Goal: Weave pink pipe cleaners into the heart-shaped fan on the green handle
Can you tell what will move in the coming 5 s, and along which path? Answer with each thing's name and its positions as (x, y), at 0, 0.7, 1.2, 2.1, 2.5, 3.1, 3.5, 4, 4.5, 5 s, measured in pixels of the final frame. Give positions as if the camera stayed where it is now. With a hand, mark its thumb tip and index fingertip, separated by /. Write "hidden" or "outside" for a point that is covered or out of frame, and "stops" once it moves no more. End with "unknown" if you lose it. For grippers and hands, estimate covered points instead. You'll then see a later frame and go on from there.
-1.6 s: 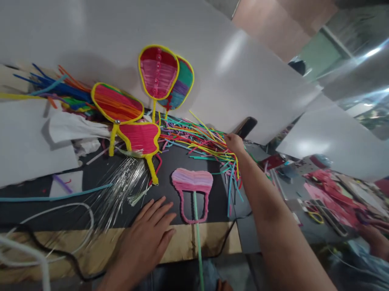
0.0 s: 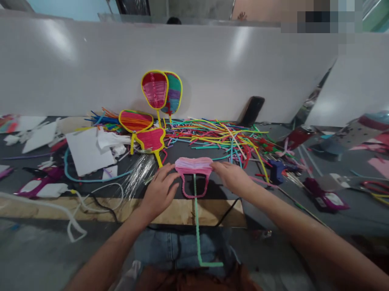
pink pipe cleaner: (254, 179) (231, 179) (228, 176) (200, 172) (204, 176) (205, 171) (202, 165) (200, 168) (194, 166) (196, 163)
left hand: (176, 182)/(181, 176) (189, 174)/(191, 174) (185, 170)/(188, 172) (183, 160)/(181, 148) (182, 162)/(186, 163) (180, 162)/(184, 166) (181, 161)/(184, 165) (182, 166)/(186, 169) unknown
right hand: (220, 169)/(210, 165) (198, 177)/(199, 179) (199, 176)/(198, 177) (199, 175)/(199, 178) (207, 171)/(206, 173) (215, 170)/(214, 173) (213, 163)/(212, 161) (207, 166)/(204, 168) (199, 166)/(195, 167) (200, 163)/(197, 165)

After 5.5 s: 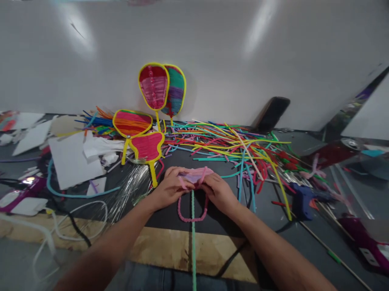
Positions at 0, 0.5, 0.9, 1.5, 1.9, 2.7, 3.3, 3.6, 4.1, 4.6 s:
pink pipe cleaner: (196, 184) (193, 184) (193, 183) (191, 177) (192, 182) (193, 183) (190, 185) (189, 188) (193, 179) (194, 181)

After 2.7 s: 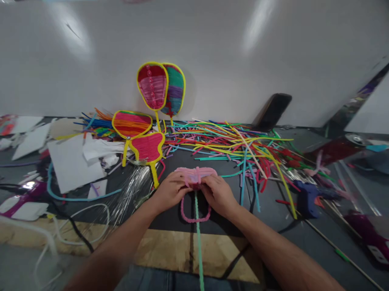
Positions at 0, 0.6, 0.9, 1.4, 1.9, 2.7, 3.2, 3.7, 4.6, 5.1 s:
pink heart-shaped fan with green handle: (196, 190) (195, 190) (196, 190) (195, 190) (196, 190) (195, 189) (196, 186) (196, 185) (196, 185) (195, 180)
pink pipe cleaner: (195, 184) (192, 186) (191, 189) (195, 179) (196, 181) (197, 180) (197, 180) (196, 177) (194, 175) (192, 176)
left hand: (192, 189)/(195, 187) (193, 189)/(195, 188) (194, 189)/(196, 189) (195, 185)/(195, 185) (196, 185)/(196, 184) (194, 181)/(193, 184) (191, 179)/(192, 181) (192, 179)/(192, 180) (192, 180)/(195, 179) (185, 174)/(186, 173)
right hand: (201, 185)/(198, 186) (199, 187)/(197, 188) (198, 186)/(196, 186) (199, 185)/(196, 185) (200, 184)/(196, 186) (203, 181)/(201, 182) (203, 180)/(202, 177) (199, 186)/(197, 185) (203, 183)/(193, 177) (207, 181)/(202, 181)

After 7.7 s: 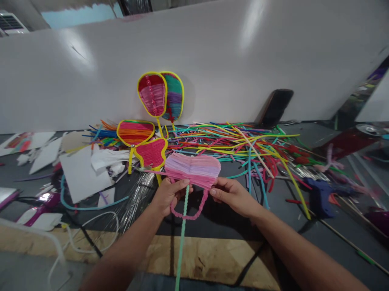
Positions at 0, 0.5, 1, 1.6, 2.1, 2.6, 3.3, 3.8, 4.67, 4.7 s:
left hand: (190, 180)/(187, 178) (192, 184)/(190, 187) (191, 178)/(188, 180) (193, 182)/(190, 179) (191, 180)/(187, 181) (193, 182)/(191, 181) (193, 179)/(192, 180) (195, 181)/(194, 177) (200, 184)/(198, 177) (200, 184)/(198, 178)
right hand: (210, 191)/(206, 191) (212, 195)/(205, 196) (210, 187)/(206, 174) (211, 185)/(205, 183) (211, 186)/(207, 190) (212, 185)/(207, 185) (207, 188)/(202, 180) (209, 185)/(205, 185) (204, 191)/(202, 189) (204, 191)/(203, 189)

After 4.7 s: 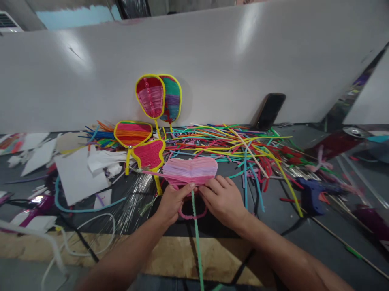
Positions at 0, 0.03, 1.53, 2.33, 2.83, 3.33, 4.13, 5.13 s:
pink heart-shaped fan with green handle: (193, 187) (193, 187) (188, 183) (185, 179) (186, 180) (184, 178) (183, 178) (194, 185)
pink pipe cleaner: (188, 183) (188, 183) (187, 180) (185, 177) (186, 177) (184, 175) (183, 175) (192, 182)
left hand: (198, 184)/(196, 178) (198, 185)/(196, 178) (191, 182)/(189, 185) (188, 177)/(187, 182) (189, 178)/(187, 182) (187, 176)/(185, 178) (186, 175)/(184, 179) (190, 179)/(195, 181)
right hand: (201, 192)/(199, 189) (202, 192)/(200, 190) (213, 175)/(206, 187) (207, 187)/(201, 187) (206, 190)/(204, 189) (204, 191)/(202, 189) (206, 188)/(201, 180) (205, 184)/(203, 185)

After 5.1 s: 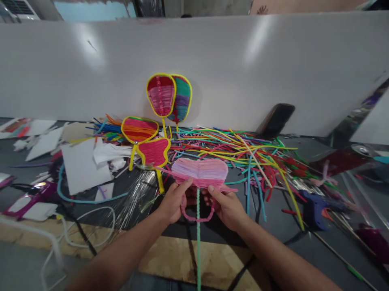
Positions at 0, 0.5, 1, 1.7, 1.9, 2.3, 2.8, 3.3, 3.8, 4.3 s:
pink heart-shaped fan with green handle: (198, 187) (203, 184) (206, 182) (209, 180) (208, 180) (200, 178) (205, 195) (207, 204) stops
pink pipe cleaner: (196, 184) (200, 181) (204, 180) (206, 177) (205, 178) (197, 175) (202, 190) (203, 197) stops
left hand: (195, 180)/(199, 183) (186, 176)/(181, 173) (186, 174)/(181, 176) (187, 175)/(179, 177) (186, 175)/(179, 177) (179, 170)/(175, 173) (190, 178)/(184, 179) (197, 184)/(192, 183) stops
right hand: (209, 187)/(206, 188) (212, 183)/(210, 183) (216, 179)/(212, 182) (219, 177)/(212, 180) (219, 178)/(211, 181) (213, 185)/(207, 194) (232, 197)/(228, 179) (209, 206)/(215, 167) (208, 202)/(216, 166) (208, 200)/(216, 166)

